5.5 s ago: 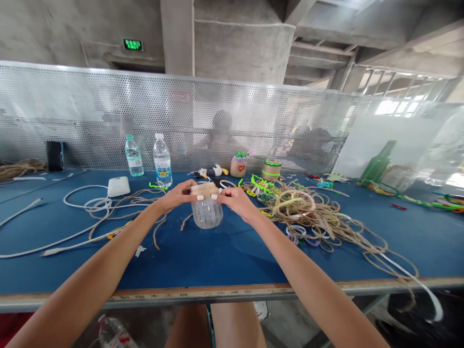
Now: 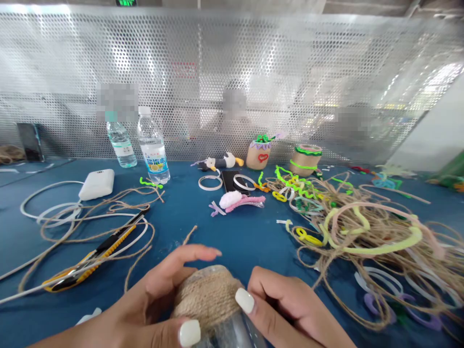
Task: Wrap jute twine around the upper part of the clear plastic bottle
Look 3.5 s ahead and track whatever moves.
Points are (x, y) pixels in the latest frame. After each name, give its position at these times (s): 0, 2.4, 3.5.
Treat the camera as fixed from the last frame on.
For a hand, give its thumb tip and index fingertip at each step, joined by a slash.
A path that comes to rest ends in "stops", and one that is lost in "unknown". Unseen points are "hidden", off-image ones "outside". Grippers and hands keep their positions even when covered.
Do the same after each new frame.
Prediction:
clear plastic bottle with twine-wrapped top: (215, 319) (177, 340) (259, 285)
long jute twine strand: hidden (192, 315) (270, 250)

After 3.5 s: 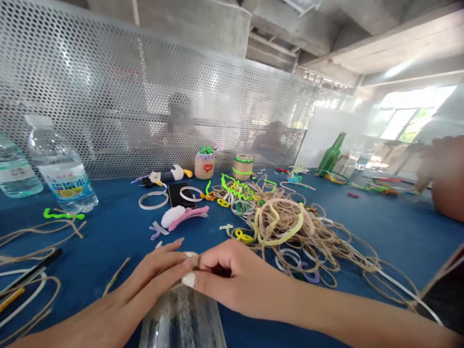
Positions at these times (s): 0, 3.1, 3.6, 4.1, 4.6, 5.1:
clear plastic bottle with twine-wrapped top: (181, 314) (100, 344) (92, 336) outside outside (120, 314)
long jute twine strand: (194, 269) (129, 298) (132, 303) (126, 317) (166, 288) (157, 277)
left hand: (166, 310)/(189, 261) outside/(117, 304) unknown
right hand: (185, 287)/(221, 293) (109, 319)/(158, 322) (115, 315)/(155, 334) outside/(150, 326) (135, 319)/(135, 291) (135, 311)/(135, 264)

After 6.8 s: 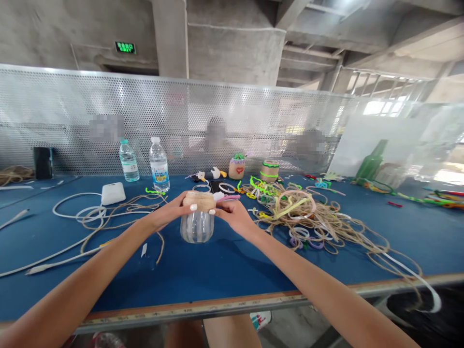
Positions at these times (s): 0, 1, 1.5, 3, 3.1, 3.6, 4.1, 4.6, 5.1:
clear plastic bottle with twine-wrapped top: (198, 217) (195, 218) (200, 219) (196, 217) (197, 220) (211, 217) (204, 219) (203, 222) (199, 222)
long jute twine strand: (215, 208) (211, 210) (215, 208) (213, 210) (213, 210) (223, 206) (218, 211) (218, 217) (216, 218)
short jute twine scrap: hidden hidden hidden hidden hidden hidden (225, 229) (227, 238) (220, 251)
left hand: (201, 209)/(202, 195) (202, 210)/(195, 195) (200, 207)/(199, 193) (201, 207)/(204, 200) (197, 206)/(206, 205) (209, 205)/(203, 195) (207, 212)/(207, 195) (209, 219)/(206, 198) (203, 217)/(204, 193)
right hand: (209, 210)/(208, 214) (206, 211)/(213, 219) (210, 210)/(207, 211) (209, 212)/(214, 215) (208, 210)/(214, 216) (213, 208)/(220, 208) (214, 212)/(218, 209) (210, 220)/(215, 213) (209, 220)/(213, 216)

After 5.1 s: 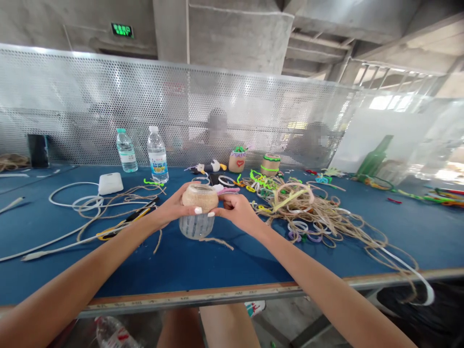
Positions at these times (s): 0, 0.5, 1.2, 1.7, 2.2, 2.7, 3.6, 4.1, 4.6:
short jute twine scrap: (219, 242) (220, 245) (222, 241) (224, 241) (211, 243) (206, 241) (195, 246) (194, 246) (198, 251)
left hand: (202, 207)/(204, 183) (201, 204)/(207, 193) (206, 208)/(201, 185) (207, 203)/(203, 184) (203, 207)/(206, 184) (210, 204)/(204, 189) (204, 207)/(202, 182) (201, 212)/(192, 194) (203, 210)/(192, 197)

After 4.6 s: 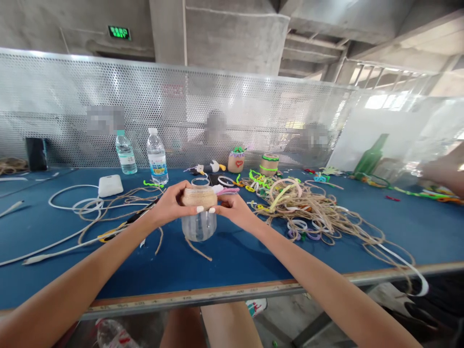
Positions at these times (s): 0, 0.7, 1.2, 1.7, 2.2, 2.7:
clear plastic bottle with twine-wrapped top: (199, 214) (198, 216) (196, 216) (197, 216) (207, 216) (214, 210)
long jute twine strand: (215, 206) (216, 206) (216, 208) (216, 208) (225, 207) (231, 200)
left hand: (203, 210)/(192, 198) (200, 207)/(204, 188) (200, 206)/(203, 189) (202, 207)/(202, 190) (208, 200)/(210, 185) (208, 241)/(206, 209)
right hand: (207, 210)/(207, 208) (209, 211)/(206, 205) (209, 213)/(205, 208) (208, 215)/(205, 208) (214, 212)/(213, 205) (225, 203)/(237, 207)

